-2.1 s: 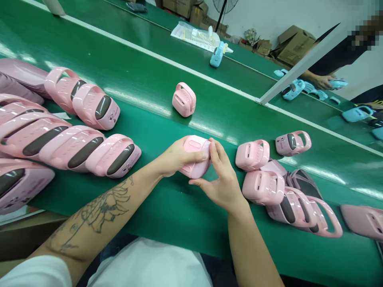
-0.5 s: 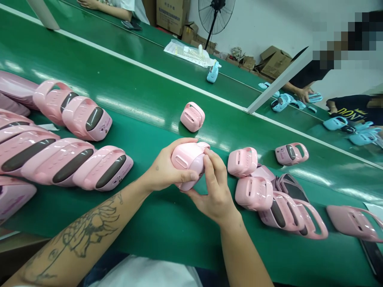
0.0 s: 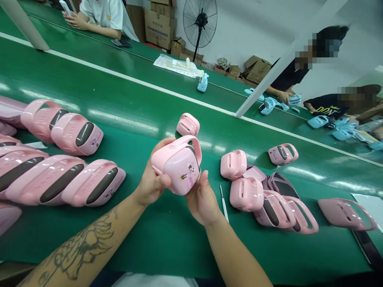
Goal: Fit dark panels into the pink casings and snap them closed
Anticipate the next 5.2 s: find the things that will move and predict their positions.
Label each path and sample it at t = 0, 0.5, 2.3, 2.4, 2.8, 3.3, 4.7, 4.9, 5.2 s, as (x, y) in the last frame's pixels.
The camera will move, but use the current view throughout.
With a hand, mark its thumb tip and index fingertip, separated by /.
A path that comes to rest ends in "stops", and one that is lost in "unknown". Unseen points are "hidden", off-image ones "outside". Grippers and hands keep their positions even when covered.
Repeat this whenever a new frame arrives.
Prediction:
pink casing with handle: (177, 164) (190, 164) (185, 153) (185, 151) (203, 148) (197, 128) (218, 137) stops
pink casing with handle: (188, 125) (188, 125) (188, 125) (188, 125) (188, 125) (188, 125) (168, 145) (169, 144) (175, 148)
dark panel with pink back: hidden (180, 183) (180, 183) (180, 183) (180, 183) (180, 183) (185, 177) (189, 171) (196, 155)
left hand: (172, 179)/(176, 138) (189, 174)/(185, 144) unknown
right hand: (205, 170)/(181, 158) (201, 174)/(200, 156) (218, 154)/(200, 145) (222, 148)/(201, 143) (227, 141)/(202, 137) (206, 120)/(204, 123) (195, 155)/(198, 156) (200, 156)/(201, 158) (202, 152)/(204, 157)

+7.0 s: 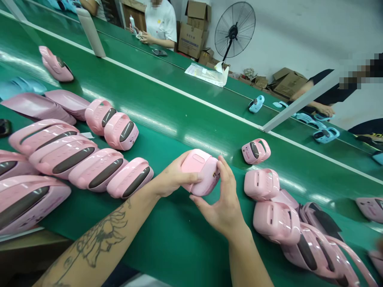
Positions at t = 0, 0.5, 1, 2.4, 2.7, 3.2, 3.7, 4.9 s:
pink casing with handle: (198, 170) (201, 172) (201, 174) (198, 179) (198, 178) (197, 177) (191, 161) (208, 167)
dark panel with pink back: (206, 179) (207, 179) (207, 182) (201, 190) (200, 190) (199, 190) (196, 169) hidden
left hand: (205, 177)/(204, 156) (213, 181)/(210, 160) (211, 184)/(208, 161) (214, 179)/(202, 161) (215, 176)/(203, 163) (214, 172)/(202, 164) (188, 168)/(187, 143) (206, 173)/(204, 147)
right hand: (194, 192)/(220, 161) (195, 194)/(220, 162) (192, 198)/(218, 163) (194, 200)/(212, 170) (191, 200)/(211, 167) (188, 201)/(209, 166) (209, 182)/(199, 167) (219, 182)/(214, 166)

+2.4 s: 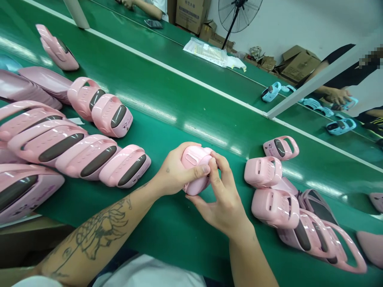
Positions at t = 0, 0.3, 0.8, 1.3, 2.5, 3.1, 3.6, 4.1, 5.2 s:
pink casing with handle: (197, 167) (196, 167) (196, 167) (191, 150) (210, 155) (216, 157) (209, 152) (209, 147) (217, 149)
dark panel with pink back: (200, 179) (199, 179) (198, 178) (195, 157) hidden hidden hidden hidden hidden
left hand: (214, 168)/(201, 149) (215, 164)/(202, 150) (214, 160)/(202, 152) (185, 156)/(185, 128) (206, 161)/(204, 133) (211, 167)/(203, 134) (175, 121)/(197, 143) unknown
right hand: (193, 189)/(212, 158) (189, 189)/(211, 155) (186, 190)/(209, 154) (209, 170)/(198, 155) (219, 170)/(215, 154) (253, 161)/(221, 147) (251, 158)/(216, 143) (254, 155)/(221, 140) (252, 150)/(236, 137)

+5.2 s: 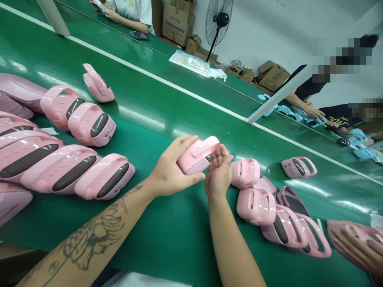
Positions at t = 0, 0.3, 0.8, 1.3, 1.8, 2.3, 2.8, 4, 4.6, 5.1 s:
pink casing with handle: (197, 155) (197, 167) (187, 183) (185, 186) (183, 186) (186, 185) (187, 180) (190, 174) (199, 169) (211, 176)
left hand: (204, 177)/(200, 138) (198, 185)/(204, 155) (187, 203)/(186, 164) (185, 210)/(188, 166) (188, 208)/(190, 170) (186, 207)/(189, 169) (188, 196)/(191, 168) (191, 187)/(190, 164) (174, 154)/(194, 157) (192, 151)/(200, 159)
right hand: (231, 154)/(218, 143) (202, 169)/(205, 149) (184, 191)/(187, 168) (181, 198)/(182, 172) (183, 197)/(184, 172) (184, 198)/(188, 171) (182, 192)/(185, 167) (185, 186)/(189, 164) (184, 190)/(206, 167) (201, 193)/(221, 170)

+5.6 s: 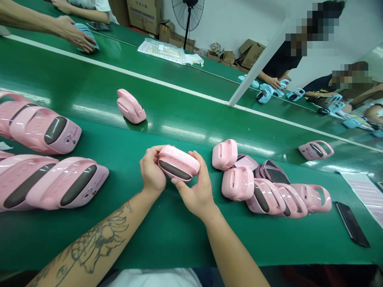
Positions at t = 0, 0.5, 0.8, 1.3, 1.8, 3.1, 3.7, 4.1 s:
pink casing with handle: (178, 163) (178, 167) (171, 153) (191, 140) (204, 132) (221, 133) stops
stack of dark and pink panels: hidden hidden hidden outside outside hidden hidden (93, 140)
right hand: (172, 179)/(193, 152) (195, 169)/(188, 150) (193, 144)/(175, 144) unknown

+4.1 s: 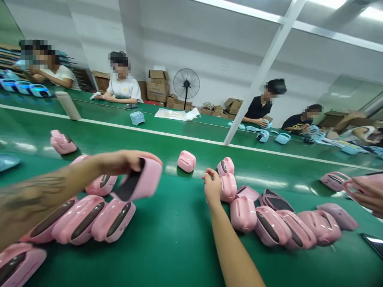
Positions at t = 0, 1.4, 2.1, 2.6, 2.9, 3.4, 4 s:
stack of dark and pink panels: (139, 179) (192, 196) (192, 196) (192, 196) (191, 196) (197, 197) (197, 197)
dark panel with pink back: hidden hidden hidden hidden (190, 190) (208, 184) (215, 184)
left hand: (165, 193)/(168, 186) (181, 198)/(182, 192) (181, 199)/(181, 193) (180, 195)/(180, 189) (181, 192)/(177, 184) (195, 182)/(198, 173) (202, 178)/(209, 172)
right hand: (205, 169)/(206, 169) (203, 188)/(203, 190) (204, 189)/(201, 189) (203, 189)/(202, 188) (204, 187)/(204, 185) (229, 177)/(208, 178) (212, 186)/(213, 182)

